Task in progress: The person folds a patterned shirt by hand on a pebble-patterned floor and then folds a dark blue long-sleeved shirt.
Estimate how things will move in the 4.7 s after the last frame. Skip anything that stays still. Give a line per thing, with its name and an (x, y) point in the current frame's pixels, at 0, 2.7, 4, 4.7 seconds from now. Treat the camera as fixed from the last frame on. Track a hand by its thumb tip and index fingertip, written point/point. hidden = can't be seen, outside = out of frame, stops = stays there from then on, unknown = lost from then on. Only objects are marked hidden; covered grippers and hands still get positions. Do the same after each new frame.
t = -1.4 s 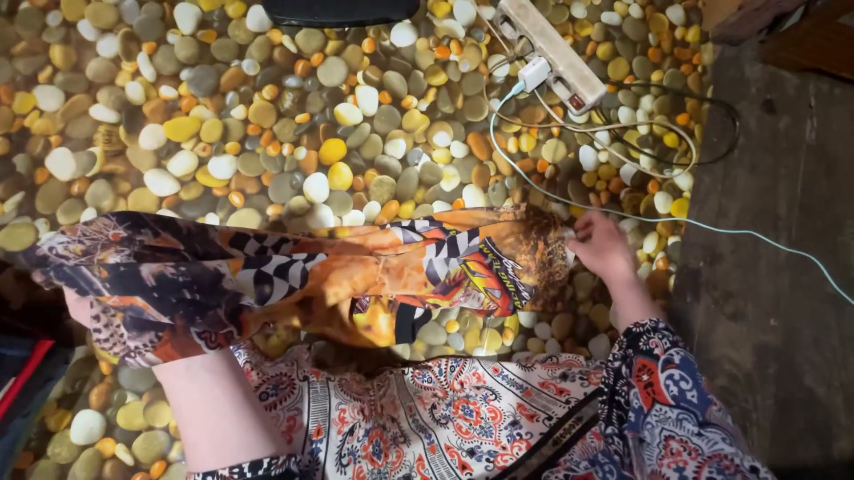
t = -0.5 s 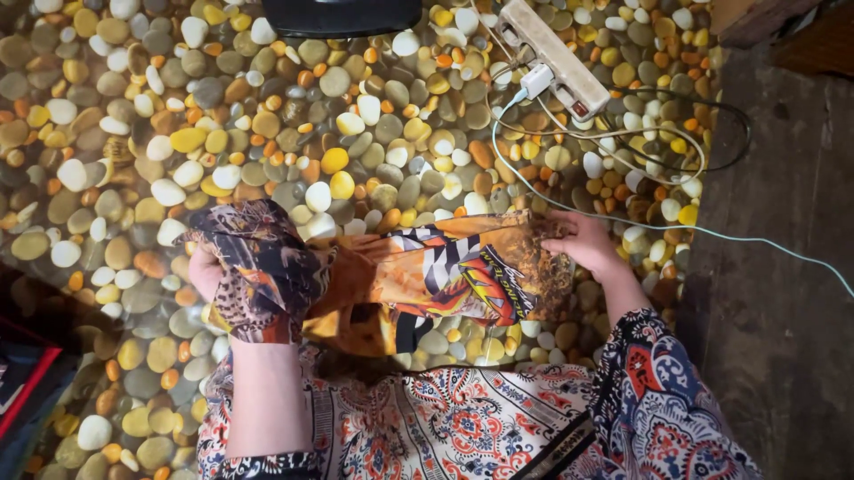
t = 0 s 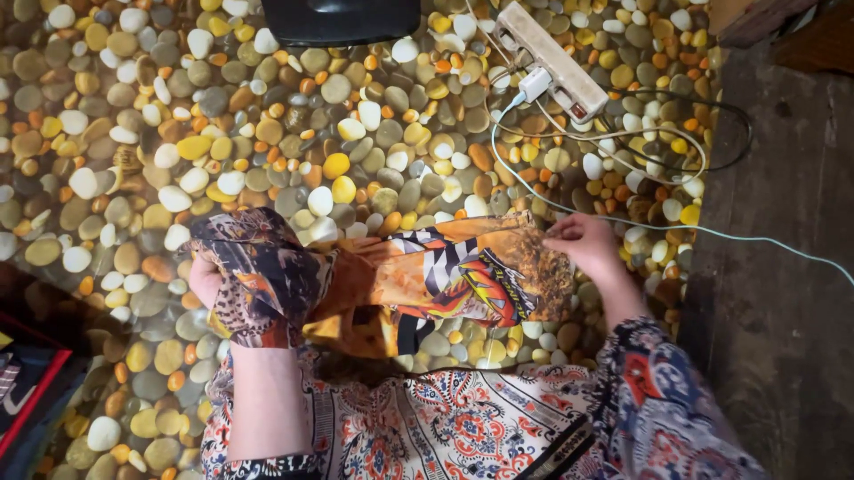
orange patterned racing shirt: (380, 277) (323, 193) (439, 276) (436, 207)
left hand: (225, 235)/(234, 226) outside (303, 237)/(302, 212) (295, 237)/(312, 226)
right hand: (546, 243)/(555, 232) (696, 126)/(699, 120) (611, 237)/(611, 225) (618, 237)/(615, 232)

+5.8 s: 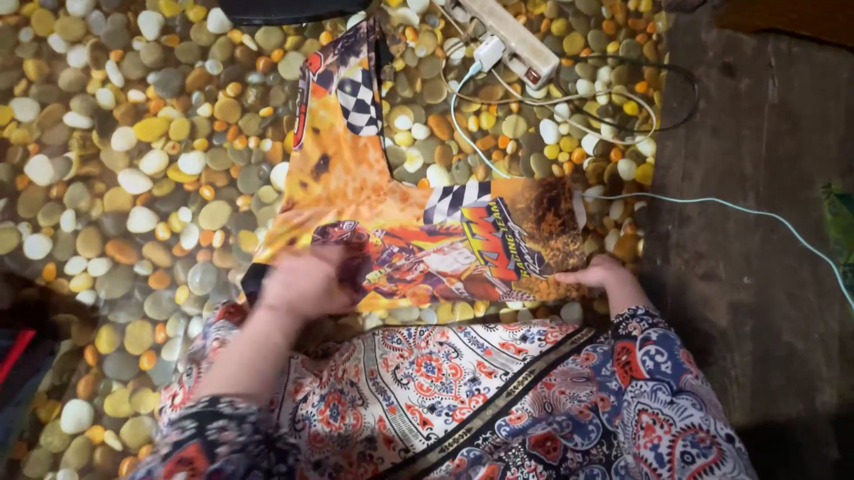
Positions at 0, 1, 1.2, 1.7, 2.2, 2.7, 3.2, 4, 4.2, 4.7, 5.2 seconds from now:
orange patterned racing shirt: (407, 240) (409, 264) (410, 267) (424, 272) (423, 274) (423, 279) (421, 284) (433, 118) (433, 207) (416, 240) (421, 249)
left hand: (353, 297)/(329, 261) (362, 326)/(368, 288) (339, 257)/(326, 251) (330, 243)/(308, 251) (330, 245)/(323, 252) (341, 248)/(338, 255) (317, 236)/(316, 256) (247, 116)/(255, 116) (301, 249)/(299, 243) (316, 273)/(284, 256) (318, 245)/(289, 245)
right hand: (559, 280)/(578, 262) (527, 268)/(529, 240) (555, 245)/(555, 231) (548, 243)/(555, 209) (546, 243)/(537, 215) (539, 267)/(519, 231) (525, 274)/(530, 260) (632, 167)/(638, 164) (586, 251)/(583, 239) (556, 291)/(556, 267) (424, 312)/(416, 269)

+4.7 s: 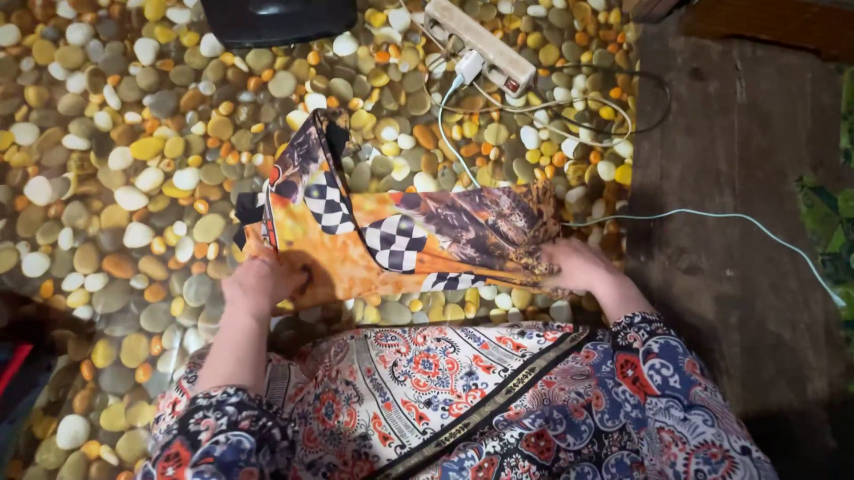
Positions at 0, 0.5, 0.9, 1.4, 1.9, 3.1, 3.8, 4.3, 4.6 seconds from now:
orange patterned racing shirt: (407, 243) (413, 251) (415, 252) (405, 254) (440, 245) (416, 244) (408, 246) (406, 250) (401, 252)
left hand: (308, 277)/(275, 261) (309, 248)/(280, 249) (310, 244)/(306, 249) (370, 257)/(362, 245) (407, 330)/(407, 299) (302, 265)/(277, 261) (317, 256)/(298, 258) (300, 267)/(274, 271) (317, 303)/(279, 274)
right hand: (547, 291)/(547, 267) (416, 314)/(407, 271) (448, 312)/(428, 294) (417, 253)/(414, 242) (397, 256)/(397, 250) (520, 247)/(531, 240) (566, 234)/(576, 233) (577, 275)/(578, 267) (561, 286)/(575, 289)

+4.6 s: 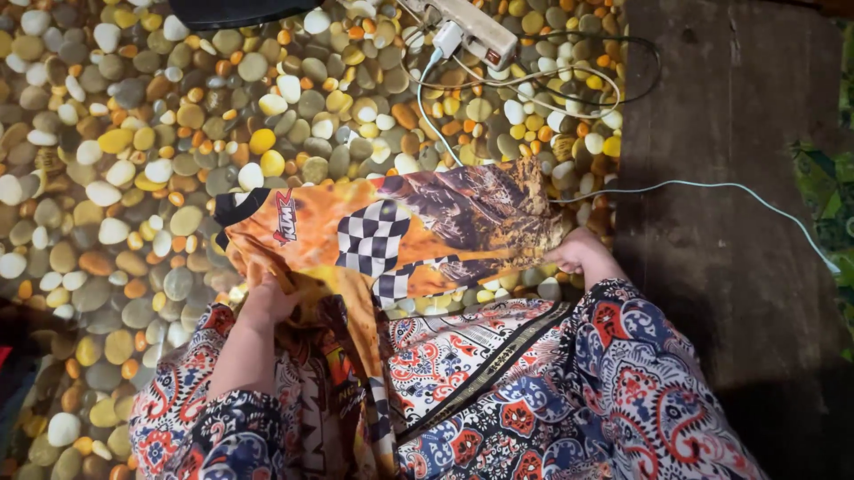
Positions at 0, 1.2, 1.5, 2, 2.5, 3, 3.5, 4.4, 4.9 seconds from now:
orange patterned racing shirt: (384, 237) (386, 238) (392, 240) (393, 248) (399, 257) (396, 265) (395, 254) (397, 246) (399, 245)
left hand: (304, 295)/(262, 270) (288, 266)/(265, 277) (278, 257)/(270, 269) (272, 285)/(254, 285) (272, 308)/(267, 305) (301, 270)/(304, 238) (350, 283)/(340, 215) (385, 305)/(380, 218) (375, 290)/(367, 212)
right hand: (545, 257)/(559, 258) (537, 252)/(545, 262) (550, 239)/(549, 241) (565, 252)/(569, 238) (563, 271)/(567, 264) (499, 196)/(501, 178) (506, 186)/(518, 173) (415, 263)/(418, 189) (465, 260)/(499, 191)

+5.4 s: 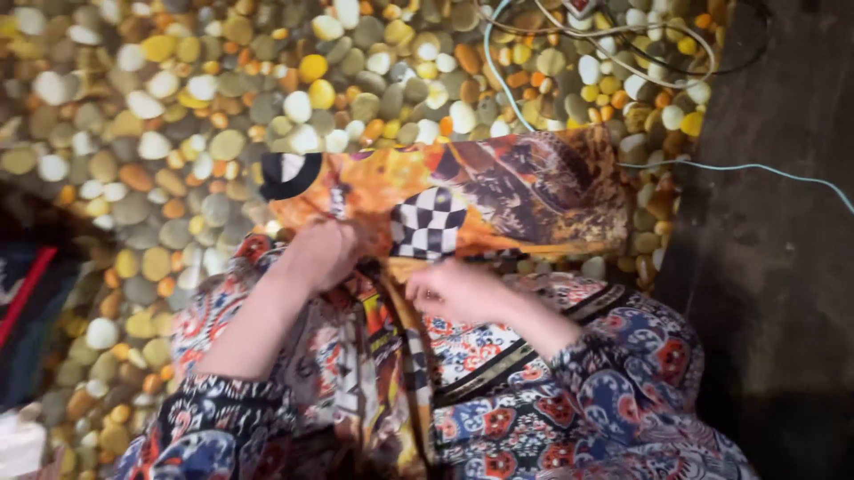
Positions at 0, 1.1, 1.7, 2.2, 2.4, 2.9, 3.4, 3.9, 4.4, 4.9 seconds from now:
orange patterned racing shirt: (440, 207) (401, 195) (414, 187) (425, 224) (446, 222) (461, 221) (456, 216) (450, 225) (447, 239) (432, 245)
left hand: (354, 251)/(361, 244) (355, 416)/(377, 396) (341, 450)/(373, 412) (373, 329)/(398, 250) (379, 295)/(387, 257) (362, 220)/(356, 200) (440, 280)/(437, 248) (408, 278)/(429, 243) (386, 236)/(380, 214) (361, 207)/(354, 194)
right hand: (415, 304)/(413, 300) (438, 434)/(405, 424) (426, 435)/(403, 421) (578, 246)/(582, 224) (645, 165)/(670, 139) (667, 184)/(661, 182) (614, 204)/(614, 207) (633, 204)/(637, 210) (617, 215)/(630, 215) (613, 208)/(635, 194)

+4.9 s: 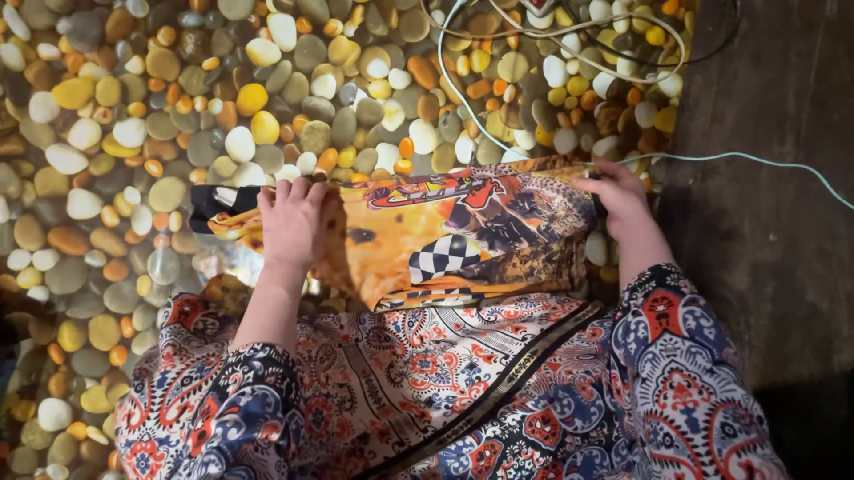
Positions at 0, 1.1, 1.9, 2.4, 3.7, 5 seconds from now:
orange patterned racing shirt: (407, 233) (399, 254) (408, 250) (404, 251) (369, 247) (363, 252)
left hand: (332, 202)/(322, 190) (401, 222)/(404, 196) (396, 220)/(397, 199) (388, 215)/(384, 203) (436, 267)/(421, 214) (457, 187)/(435, 173)
right hand: (576, 179)/(595, 164) (438, 231)/(415, 196) (533, 227)/(535, 210) (555, 207)/(564, 194) (477, 240)/(469, 186) (465, 243)/(488, 223)

